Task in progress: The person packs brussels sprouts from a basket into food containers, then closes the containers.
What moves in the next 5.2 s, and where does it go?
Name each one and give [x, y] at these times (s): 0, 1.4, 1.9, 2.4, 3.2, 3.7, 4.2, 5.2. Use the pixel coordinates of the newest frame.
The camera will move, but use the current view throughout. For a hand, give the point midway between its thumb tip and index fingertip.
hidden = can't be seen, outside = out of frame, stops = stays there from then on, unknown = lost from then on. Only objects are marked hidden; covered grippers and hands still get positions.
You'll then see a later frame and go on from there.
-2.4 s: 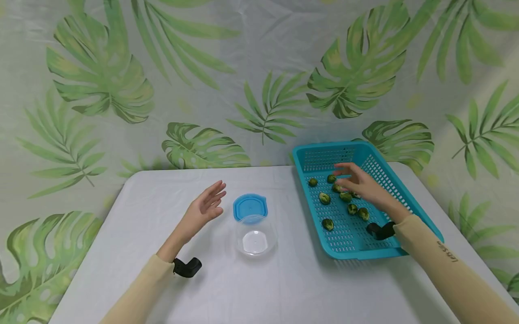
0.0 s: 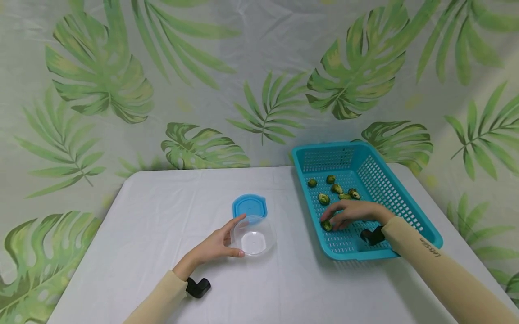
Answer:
green brussels sprout: [327, 225] [325, 199] [306, 203] [281, 216] [259, 235] [258, 249] stops
right hand: [329, 220] [329, 195] [309, 198] [283, 211] [260, 231] [263, 231] [282, 211] [322, 189]

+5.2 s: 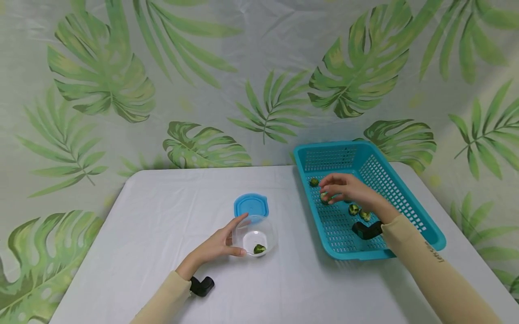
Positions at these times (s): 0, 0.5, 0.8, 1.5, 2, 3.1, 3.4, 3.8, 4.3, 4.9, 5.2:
green brussels sprout: [325, 198] [325, 198] [325, 198] [325, 198] [326, 199] [331, 191] [330, 191] [327, 192] [315, 195] [289, 207] [281, 211]
right hand: [324, 188] [337, 187] [337, 187] [330, 193] [328, 195] [333, 188] [333, 188] [330, 189] [317, 193] [292, 204] [284, 208]

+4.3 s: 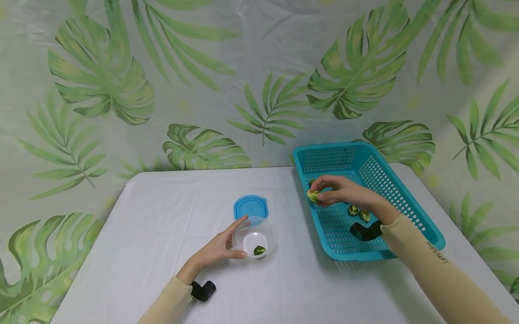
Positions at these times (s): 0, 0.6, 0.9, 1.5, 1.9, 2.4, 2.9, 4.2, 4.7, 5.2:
green brussels sprout: [314, 196] [288, 208] [281, 213] [267, 224] [264, 231] [263, 236] stops
right hand: [316, 194] [292, 205] [283, 209] [270, 222] [268, 228] [270, 230] [280, 212] [336, 193] [349, 192] [353, 194]

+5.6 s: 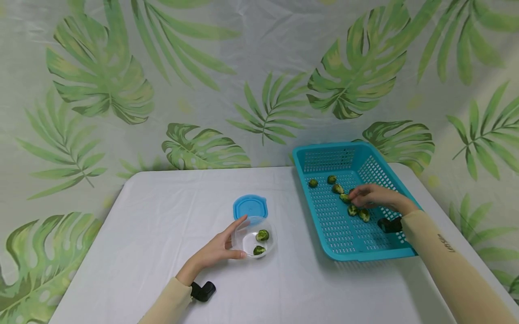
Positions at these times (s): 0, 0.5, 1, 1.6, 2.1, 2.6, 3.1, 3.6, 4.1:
green brussels sprout: [353, 211] [352, 210] [351, 207] [346, 199] [341, 197] [330, 195] [317, 198] [303, 204] [286, 213]
right hand: [353, 200] [351, 206] [351, 203] [347, 195] [341, 192] [331, 191] [319, 194] [305, 199] [288, 208]

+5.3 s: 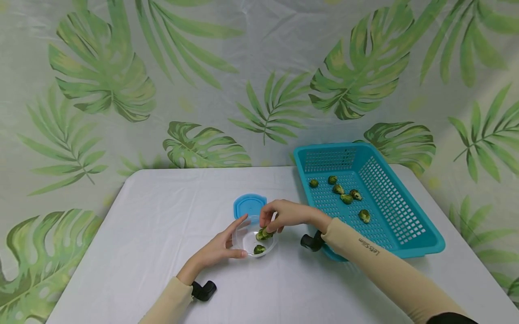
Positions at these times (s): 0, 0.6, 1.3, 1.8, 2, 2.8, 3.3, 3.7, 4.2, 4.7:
green brussels sprout: [266, 232] [266, 243] stops
right hand: [269, 229] [273, 220] [297, 205] [320, 199] [328, 198] [352, 196] [362, 199] [364, 204] [364, 210] [365, 211]

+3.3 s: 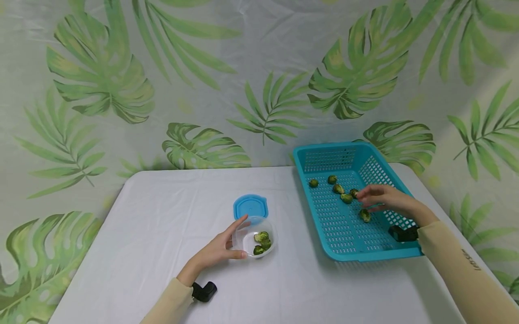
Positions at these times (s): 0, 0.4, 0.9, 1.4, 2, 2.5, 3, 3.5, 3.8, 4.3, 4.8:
green brussels sprout: [365, 215] [365, 215] [365, 215] [365, 215] [360, 207] [346, 201] [320, 201] [293, 207] [282, 213] [267, 226] [258, 236]
right hand: [362, 199] [364, 204] [364, 210] [365, 211] [360, 202] [346, 196] [323, 195] [296, 201] [286, 207] [270, 220] [262, 232]

